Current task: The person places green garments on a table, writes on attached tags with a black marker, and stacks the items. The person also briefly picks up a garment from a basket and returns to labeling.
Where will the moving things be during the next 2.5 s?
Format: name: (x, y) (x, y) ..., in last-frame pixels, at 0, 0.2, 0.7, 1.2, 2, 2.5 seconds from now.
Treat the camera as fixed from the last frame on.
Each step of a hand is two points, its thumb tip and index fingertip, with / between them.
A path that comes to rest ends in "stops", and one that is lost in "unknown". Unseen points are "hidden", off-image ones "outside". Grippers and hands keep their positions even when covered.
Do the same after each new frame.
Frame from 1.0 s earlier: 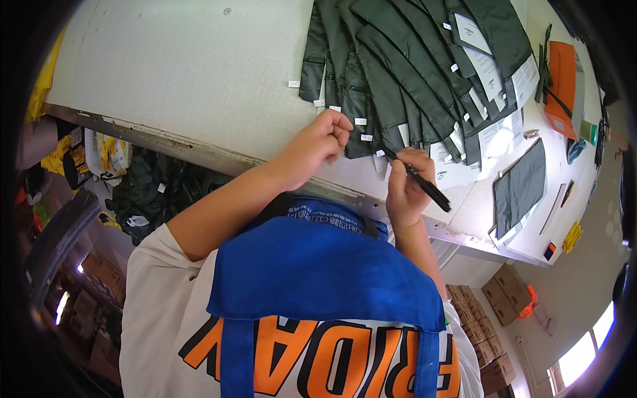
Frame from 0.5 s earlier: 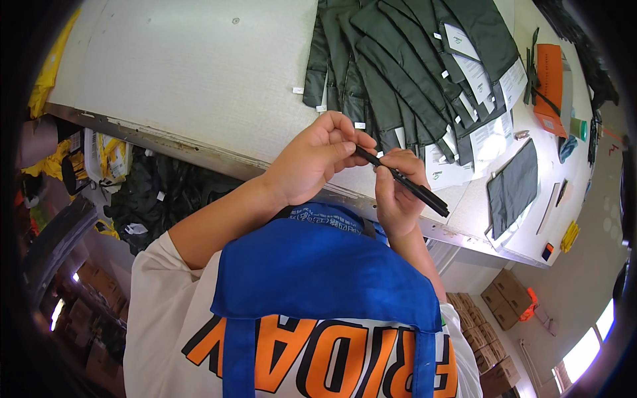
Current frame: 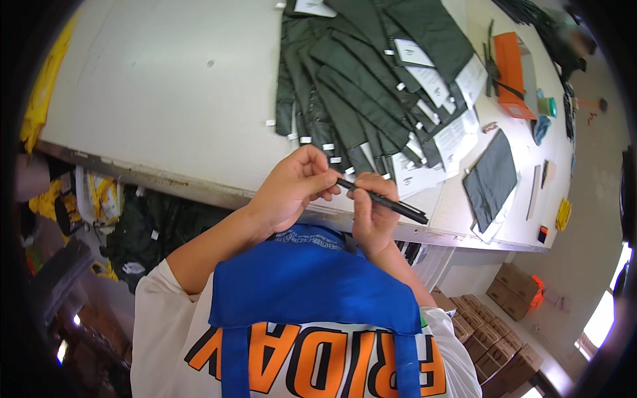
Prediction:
black marker: (382, 200) (430, 189) (435, 100) (460, 57) (454, 87) (448, 136)
stack of dark green garments with white tags: (370, 82) (370, 82) (384, 66) (376, 60) (369, 72) (367, 73)
left hand: (332, 175)/(323, 168) (334, 158)/(334, 139) (296, 120)/(274, 108) (402, 48)/(374, 32) (324, 28)/(305, 9) (319, 61)/(304, 51)
right hand: (349, 193)/(357, 186) (403, 158)/(400, 151) (424, 93)/(438, 83) (444, 50)/(465, 53) (441, 83)/(459, 85) (425, 131)/(454, 125)

